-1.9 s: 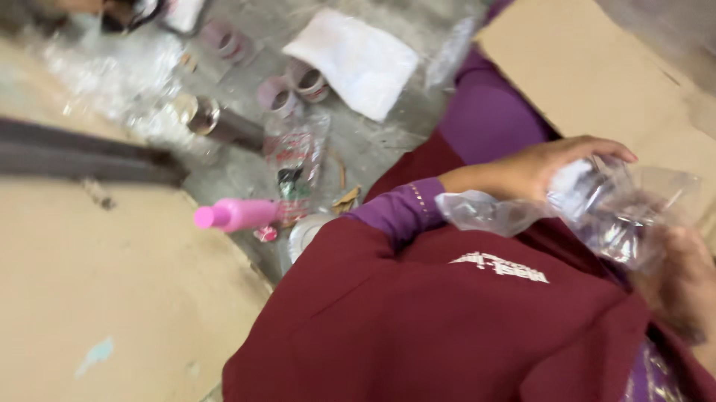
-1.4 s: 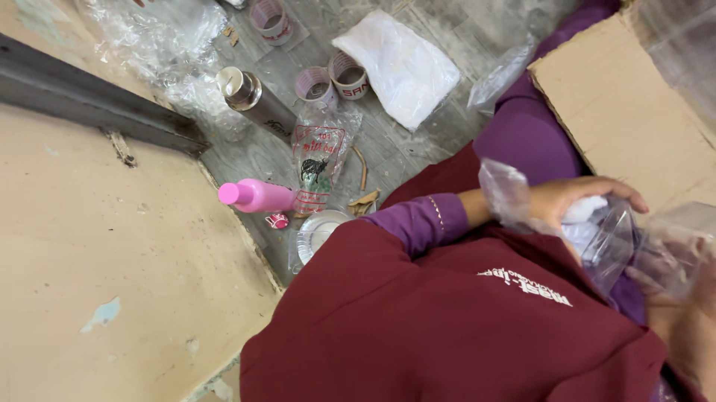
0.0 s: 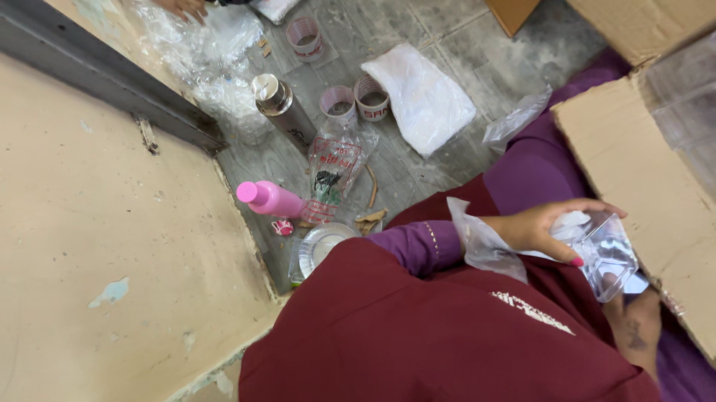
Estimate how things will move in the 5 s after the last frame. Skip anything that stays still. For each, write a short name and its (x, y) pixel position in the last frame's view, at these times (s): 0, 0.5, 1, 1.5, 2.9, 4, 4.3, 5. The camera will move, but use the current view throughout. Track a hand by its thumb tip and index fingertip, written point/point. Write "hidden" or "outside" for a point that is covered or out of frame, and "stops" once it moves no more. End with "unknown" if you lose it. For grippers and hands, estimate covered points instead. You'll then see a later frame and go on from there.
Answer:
clear plastic container: (607, 257) (619, 291) (610, 286) (605, 282) (617, 302) (630, 298) (628, 297) (625, 275)
white wiping cloth: (571, 227) (607, 262) (590, 259) (581, 259) hidden hidden hidden (574, 220)
thin clear plastic bag: (483, 243) (502, 253) (505, 234) (494, 235) (585, 235) (590, 299) (589, 296) (522, 257)
left hand: (577, 264)/(616, 217) (598, 304)/(654, 248) (586, 308)/(631, 263) (584, 303)/(627, 262) (612, 284)/(612, 266) (586, 271)/(567, 260) (574, 274)/(558, 263) (545, 249)/(539, 237)
right hand: (609, 296)/(633, 287) (593, 330)/(658, 273) (583, 323)/(633, 272) (592, 296)/(606, 256) (588, 297)/(608, 281) (625, 308)/(618, 285) (622, 299)/(621, 283) (642, 250)/(631, 219)

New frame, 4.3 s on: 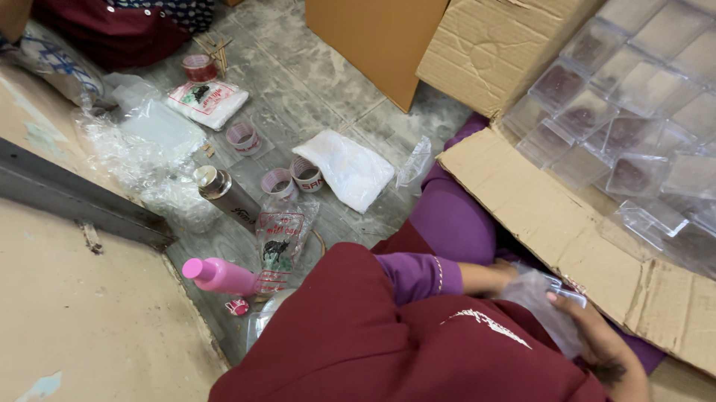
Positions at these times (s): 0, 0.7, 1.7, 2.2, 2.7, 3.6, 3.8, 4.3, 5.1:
clear plastic container: (557, 295) (520, 263) (469, 214) (457, 206) stops
white wiping cloth: hidden (490, 237) (428, 226) (408, 222) (413, 230) (401, 229) (387, 227) (374, 209) (468, 245)
thin clear plastic bag: (539, 309) (462, 280) (408, 248) (421, 241) (401, 258) (395, 260) (385, 269) (375, 249) (446, 291)
thin clear plastic bag: hidden hidden hidden hidden (496, 234) (548, 323) (560, 347) (554, 341) (536, 323)
left hand: (520, 291)/(505, 286) (475, 267)/(470, 259) (432, 226)/(431, 205) (415, 186)/(416, 192) (427, 195)/(428, 208) (428, 226)/(422, 215) (409, 213)/(409, 200) (382, 161)/(380, 152) (490, 278)/(508, 234)
right hand: (555, 299)/(553, 287) (531, 242)/(522, 222) (499, 184)/(465, 192) (489, 201)/(487, 188) (508, 211)/(488, 206) (514, 277)/(575, 243) (551, 310)/(574, 287) (567, 367)/(586, 345) (508, 265)/(500, 242)

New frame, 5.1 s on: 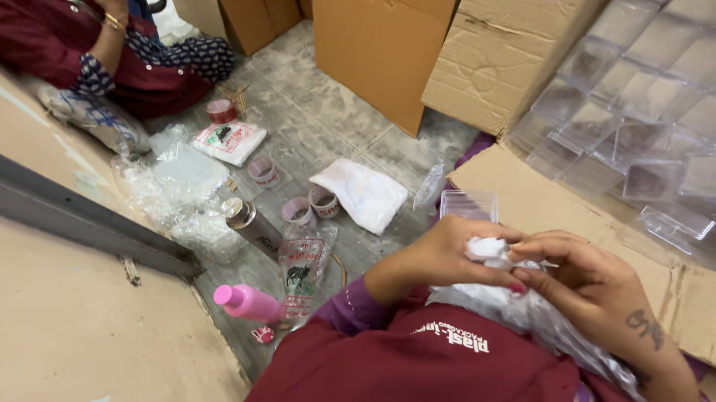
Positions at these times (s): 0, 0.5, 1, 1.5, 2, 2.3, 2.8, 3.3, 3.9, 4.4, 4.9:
white wiping cloth: (488, 255) (435, 210) (490, 267) (509, 256) (482, 243) (477, 233) (488, 245) (486, 241) (426, 222) (452, 222) (411, 210)
thin clear plastic bag: (470, 301) (461, 277) (479, 304) (485, 304) (494, 306) (496, 304) (493, 302) (493, 303) (465, 295) (452, 285) (416, 278)
thin clear plastic bag: (565, 329) (530, 246) (614, 247) (561, 290) (547, 293) (544, 269) (541, 258) (538, 268) (498, 236) (510, 244) (466, 231)
left hand: (513, 286)/(526, 242) (468, 220)/(448, 207) (501, 292)/(513, 279) (535, 276)/(544, 238) (533, 270)/(492, 252) (520, 248)/(499, 242) (527, 257)/(527, 253) (528, 268)/(527, 240) (449, 245)/(437, 246) (485, 242)/(491, 221) (424, 217)/(419, 190)
right hand: (530, 274)/(520, 250) (572, 287)/(565, 261) outside/(693, 230) (583, 249)/(577, 250) (565, 270)/(544, 261) (578, 249)/(561, 241) (562, 257)/(568, 261) (558, 256)/(557, 254) (551, 256)/(569, 270) (525, 213)/(510, 198) (505, 224)/(483, 190)

